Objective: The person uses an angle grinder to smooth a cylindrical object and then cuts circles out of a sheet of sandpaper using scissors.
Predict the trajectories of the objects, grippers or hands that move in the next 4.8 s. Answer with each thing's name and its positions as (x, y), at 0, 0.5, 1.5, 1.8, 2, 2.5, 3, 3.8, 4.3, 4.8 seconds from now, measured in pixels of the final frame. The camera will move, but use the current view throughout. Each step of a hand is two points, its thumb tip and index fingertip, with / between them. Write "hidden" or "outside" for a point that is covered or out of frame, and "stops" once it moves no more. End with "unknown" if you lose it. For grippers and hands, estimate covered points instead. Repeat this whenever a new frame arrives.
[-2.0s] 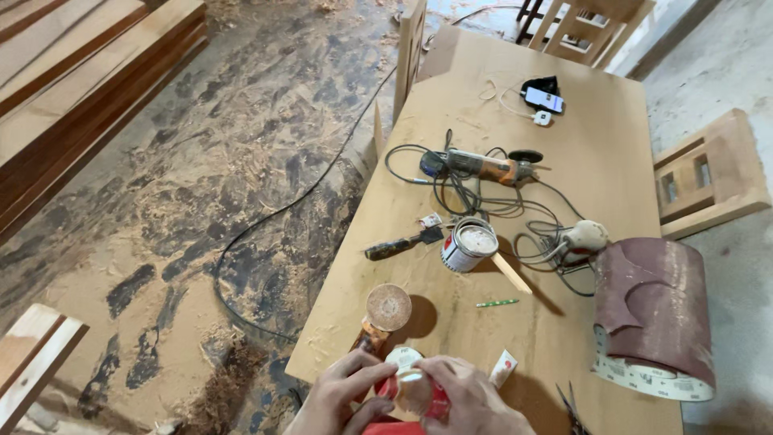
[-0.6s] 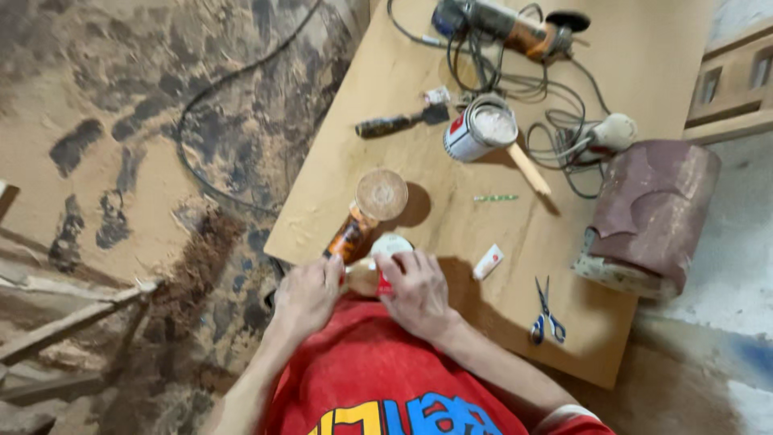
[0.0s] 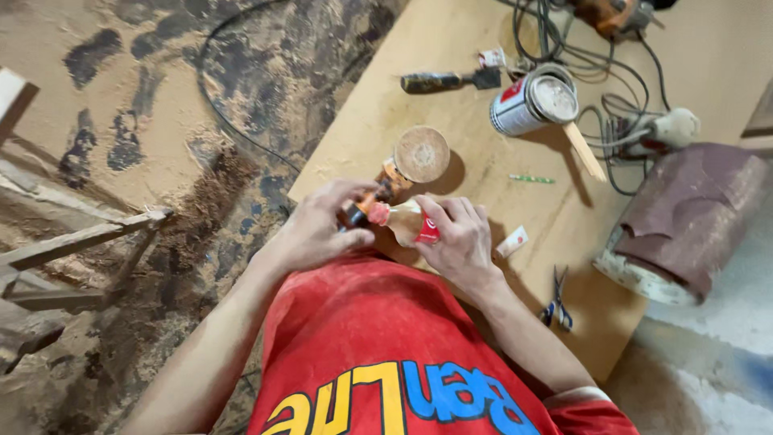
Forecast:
plastic Coca-Cola bottle of glue: (415, 226) (416, 235) (424, 241) (426, 239) (436, 237) (441, 239) (415, 246) (496, 169) (491, 154) (498, 148)
red bottle cap: (378, 214) (383, 216) (394, 222) (394, 228) (399, 227) (407, 237) (388, 236) (345, 216) (338, 217) (337, 217)
left hand: (367, 234)/(367, 194) (375, 226)/(370, 237) (384, 217)/(379, 222) (390, 225)/(382, 230) (397, 230)/(379, 239) (404, 250)/(410, 222) (385, 254)/(387, 231) (348, 228)/(344, 209) (342, 228)/(338, 214) (341, 228)/(337, 215)
right hand: (415, 238)/(419, 201) (418, 240)/(422, 206) (397, 271)/(416, 214) (398, 257)/(419, 211) (402, 247)/(429, 211) (416, 257)/(421, 225) (420, 264)/(401, 233) (514, 195)/(513, 154) (520, 174)/(507, 138) (531, 167)/(511, 130)

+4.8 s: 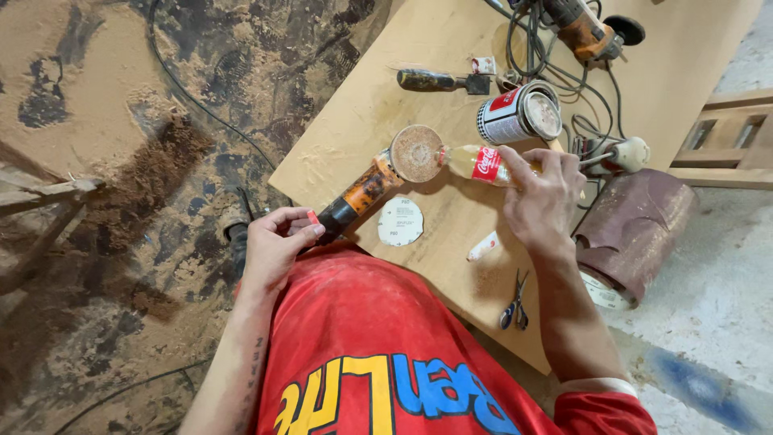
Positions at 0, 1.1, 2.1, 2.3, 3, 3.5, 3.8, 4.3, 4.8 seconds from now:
plastic Coca-Cola bottle of glue: (486, 164) (492, 159) (490, 159) (491, 160) (492, 163) (500, 169) (503, 172) (514, 173) (527, 175)
right hand: (514, 186)/(501, 149) (520, 181)/(508, 144) (514, 181)/(509, 145) (512, 182)/(508, 147) (510, 186)/(512, 150) (501, 196)/(524, 159) (500, 196)/(528, 163) (507, 194)/(540, 164) (514, 195)/(554, 169)

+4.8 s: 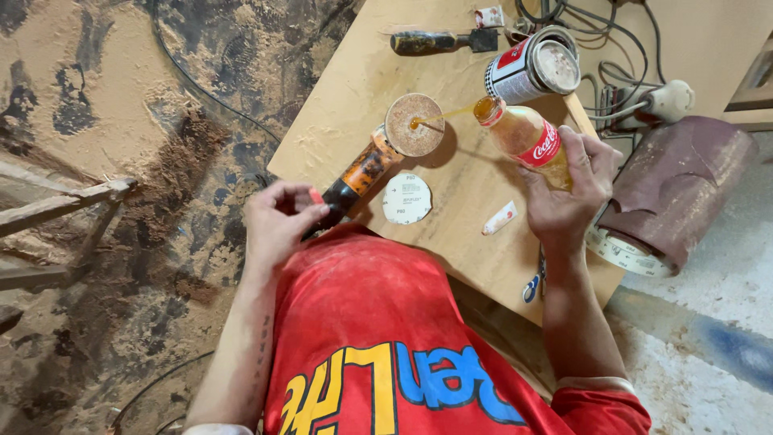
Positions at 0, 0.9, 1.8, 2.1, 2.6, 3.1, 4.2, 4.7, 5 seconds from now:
plastic Coca-Cola bottle of glue: (531, 140) (519, 150) (513, 173) (512, 158) (507, 162) (473, 183) (584, 177) stops
red bottle cap: (315, 196) (514, 107) (505, 128) (515, 108) (506, 112) (452, 153) (624, 180) stops
round sandpaper disc with white back: (407, 198) (407, 198) (407, 198) (407, 198) (407, 198) (407, 198) (407, 198) (409, 185) (415, 170)
orange and black angle grinder with round pad: (367, 168) (367, 168) (367, 168) (367, 168) (367, 168) (367, 168) (380, 153) (378, 149) (386, 144)
left hand: (321, 209)/(312, 191) (479, 120)/(490, 86) (453, 132)/(476, 118) (479, 112)/(487, 88) (473, 112)/(480, 106) (382, 160)/(378, 124) (367, 189)/(350, 153) (364, 187)/(348, 150) (371, 175)/(359, 145)
right hand: (519, 164)/(560, 130) (496, 180)/(539, 137) (520, 206)/(499, 155) (517, 197)/(508, 149) (509, 201)/(513, 150) (467, 215)/(485, 174) (533, 194)/(561, 193) (413, 216)/(407, 181) (413, 188)/(418, 175)

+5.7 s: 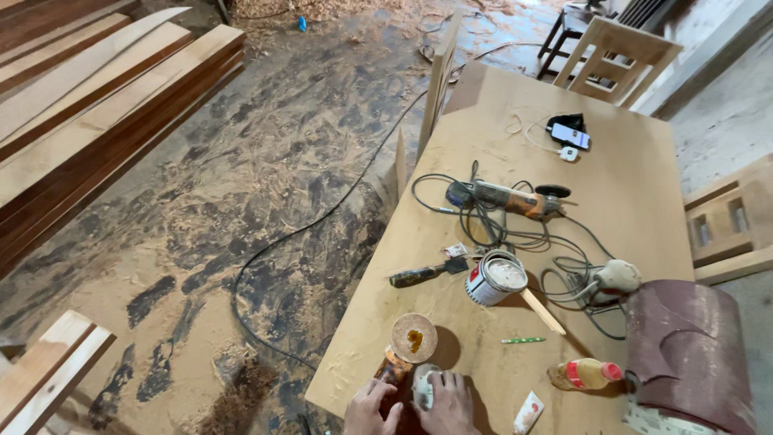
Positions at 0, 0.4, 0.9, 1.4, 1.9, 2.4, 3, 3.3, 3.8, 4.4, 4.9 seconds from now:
round sandpaper disc with white back: (426, 387) (421, 395) (422, 376) (411, 333) (406, 337) (400, 334) (398, 325) (403, 321) (408, 332) (410, 352) (418, 327)
orange and black angle grinder with round pad: (391, 367) (385, 365) (385, 365) (385, 365) (385, 365) (375, 362) (381, 360) (386, 358) (388, 355) (389, 361) (395, 359)
left hand: (399, 404)/(393, 389) (403, 400)/(402, 385) (407, 388)/(399, 390) (397, 335)/(390, 340) (396, 347)/(385, 353) (387, 363)/(374, 355) (392, 416)/(385, 368) stops
right hand: (418, 405)/(430, 374) (442, 397)/(443, 397) (438, 378)/(451, 383) (433, 335)/(441, 329) (427, 344)/(443, 334) (398, 370)/(405, 331) (393, 390)/(406, 334) (391, 392)/(407, 333) (389, 386)/(407, 331) (390, 397)/(408, 341) (392, 388)/(413, 335)

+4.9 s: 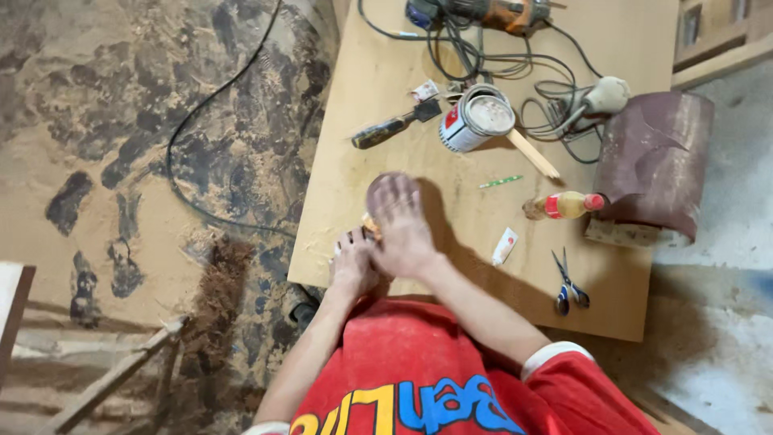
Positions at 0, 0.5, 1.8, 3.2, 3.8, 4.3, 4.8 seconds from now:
round sandpaper disc with white back: (393, 198) (401, 217) (402, 214) (392, 192) (403, 225) (400, 227) (419, 202)
right hand: (371, 255)/(384, 199) (378, 262)/(389, 204) (409, 256)/(408, 216) (381, 242)/(383, 190) (401, 261)/(392, 225) (406, 258)/(399, 231) (448, 202)/(432, 199)

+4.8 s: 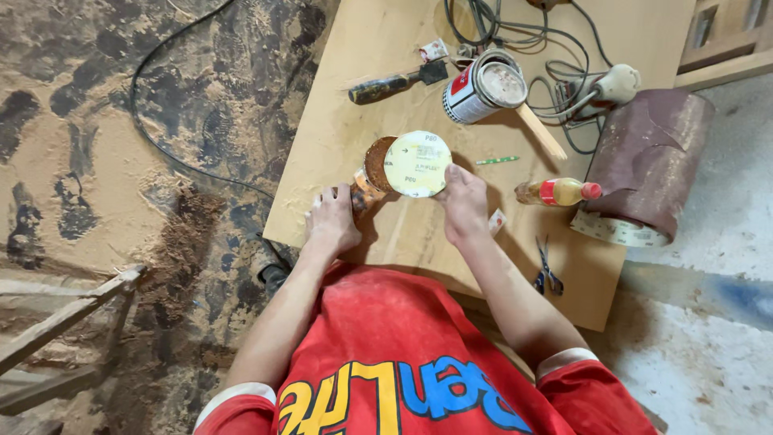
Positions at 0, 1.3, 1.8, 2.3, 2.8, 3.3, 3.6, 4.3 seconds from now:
round sandpaper disc with white back: (418, 164) (412, 169) (392, 156) (400, 177) (407, 187) (428, 164) (431, 158) (405, 153)
orange and black angle grinder with round pad: (361, 195) (362, 197) (362, 194) (365, 194) (366, 196) (367, 199) (366, 199) (339, 227)
left hand: (364, 235)/(344, 193) (371, 241)/(348, 194) (365, 235)/(350, 191) (365, 236)/(352, 191) (363, 239)/(350, 193) (357, 237)/(349, 195) (360, 237)/(349, 195) (390, 191)/(398, 188)
right hand: (449, 167)/(431, 163) (386, 217)/(384, 161) (370, 213)/(375, 157) (383, 223)/(380, 176) (407, 213)/(400, 191) (464, 152)/(445, 148) (470, 150)/(446, 143) (451, 158)/(423, 144)

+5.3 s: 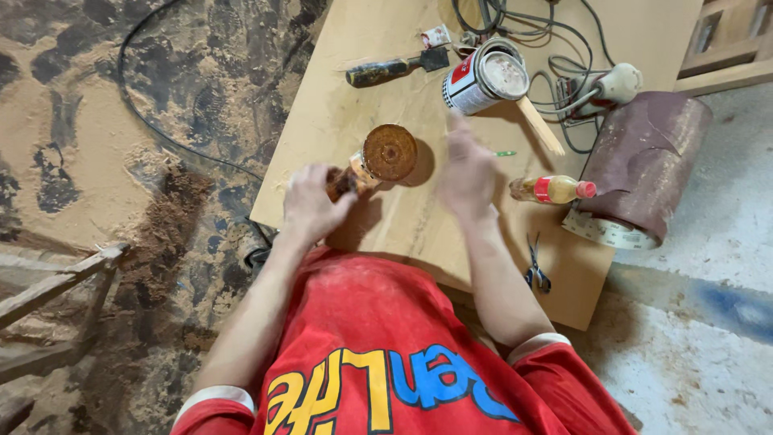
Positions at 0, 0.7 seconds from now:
round sandpaper disc with white back: (457, 135) (383, 180)
left hand: (354, 195)/(336, 172) (338, 222)/(336, 180)
right hand: (444, 142)/(437, 130) (379, 196)/(375, 172)

